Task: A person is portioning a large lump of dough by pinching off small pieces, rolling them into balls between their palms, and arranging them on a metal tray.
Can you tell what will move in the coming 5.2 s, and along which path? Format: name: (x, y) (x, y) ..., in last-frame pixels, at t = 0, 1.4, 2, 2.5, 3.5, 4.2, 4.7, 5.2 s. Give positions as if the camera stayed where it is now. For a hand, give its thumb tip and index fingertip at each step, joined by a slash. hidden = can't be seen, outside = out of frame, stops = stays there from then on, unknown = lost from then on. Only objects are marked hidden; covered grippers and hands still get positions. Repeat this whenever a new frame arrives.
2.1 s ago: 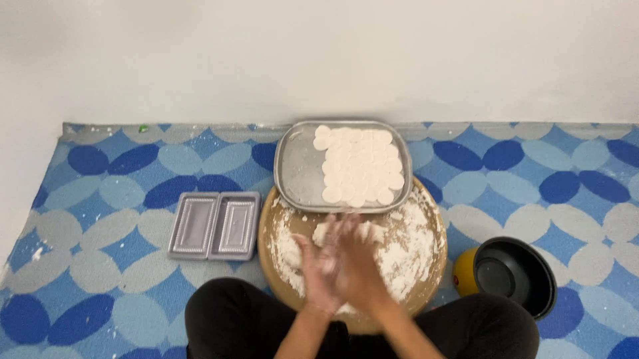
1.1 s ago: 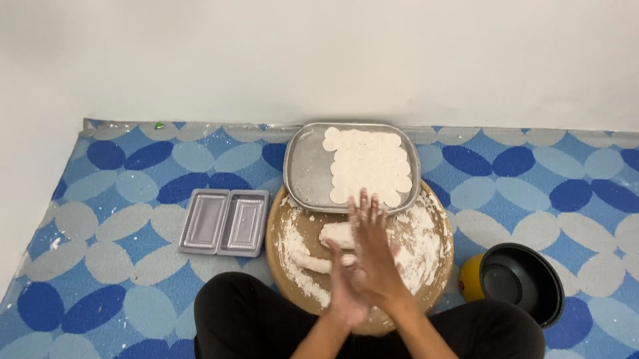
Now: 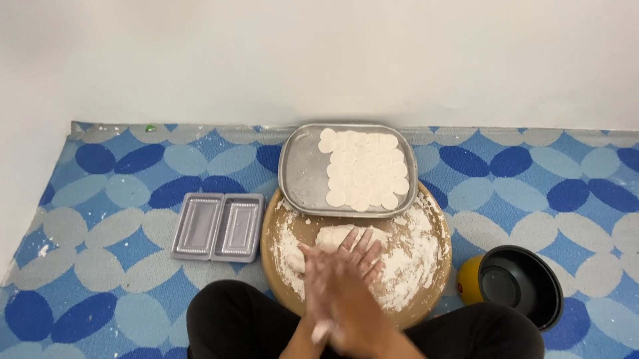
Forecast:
left hand: (304, 248)/(359, 233) (299, 258)/(344, 244) (309, 247)/(350, 243) (348, 270)/(347, 262) (343, 272)/(342, 262) (344, 275)/(337, 257) (342, 271)/(338, 259) (340, 271)/(336, 260)
right hand: (313, 309)/(306, 253) (309, 284)/(333, 232) (369, 242)/(367, 205) (353, 275)/(357, 257) (347, 269)/(349, 263) (345, 268)/(346, 261) (343, 274)/(346, 264) (342, 275)/(345, 262)

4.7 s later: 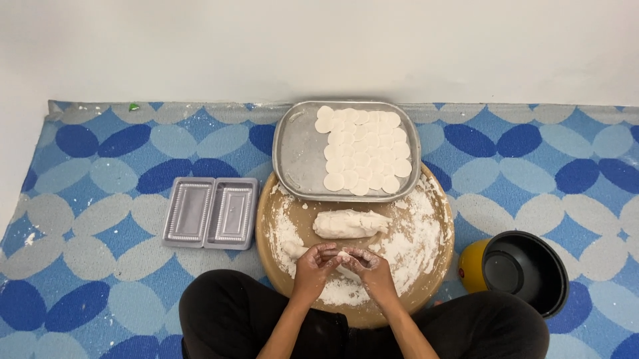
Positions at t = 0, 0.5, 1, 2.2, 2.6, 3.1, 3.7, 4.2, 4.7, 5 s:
left hand: (342, 260)/(336, 247) (339, 259)/(335, 248) (345, 264)/(337, 247) (337, 260)/(328, 243) (340, 261)/(334, 244) (347, 268)/(345, 263) (347, 266)/(346, 268) (345, 264)/(345, 261) (350, 268)/(343, 271) (349, 267)/(339, 272)
right hand: (342, 264)/(346, 253) (342, 264)/(344, 250) (345, 258)/(348, 244) (348, 265)/(347, 251) (343, 262)/(344, 254) (348, 259)/(347, 249) (348, 261)/(347, 243) (346, 259)/(346, 248) (345, 262)/(345, 244) (347, 261)/(348, 240)

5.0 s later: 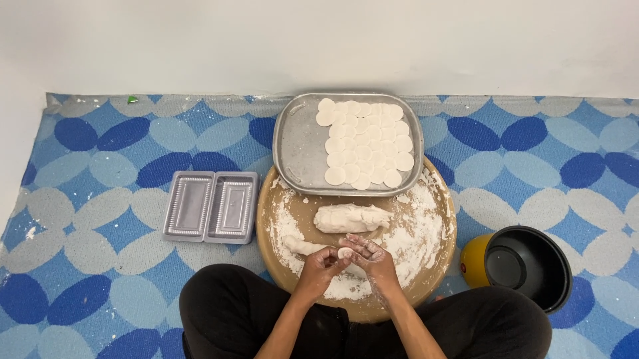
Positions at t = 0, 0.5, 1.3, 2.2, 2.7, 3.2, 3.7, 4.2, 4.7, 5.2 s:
left hand: (351, 262)/(340, 268) (346, 259)/(345, 257) (351, 261)/(341, 241) stops

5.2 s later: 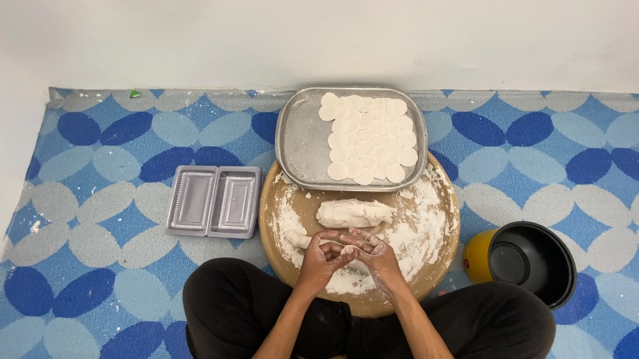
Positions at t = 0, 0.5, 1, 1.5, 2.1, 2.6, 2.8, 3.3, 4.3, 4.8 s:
left hand: (351, 259)/(338, 235) (351, 260)/(340, 236) (350, 256)/(342, 244) (350, 258)/(348, 258) (349, 255)/(345, 252) (342, 249)/(343, 249) (344, 251)/(342, 244) (350, 256)/(345, 250) (351, 258)/(346, 246) (346, 250)/(347, 251)

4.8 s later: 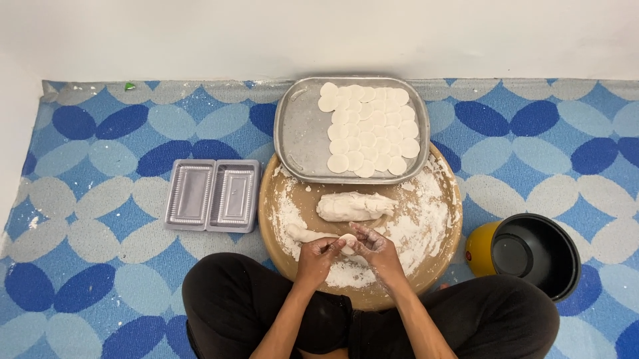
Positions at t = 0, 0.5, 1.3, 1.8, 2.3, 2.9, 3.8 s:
left hand: (345, 244)/(346, 246) (346, 247)/(339, 229) (347, 246)/(346, 245) (348, 244)/(347, 239) (340, 238)/(337, 224) (346, 243)/(343, 237) (337, 241)/(338, 238)
right hand: (348, 243)/(354, 228) (352, 245)/(355, 233) (354, 246)/(358, 233) (351, 248)/(353, 242) (348, 246)/(354, 234) (351, 247)/(354, 238) (351, 245)/(352, 230)

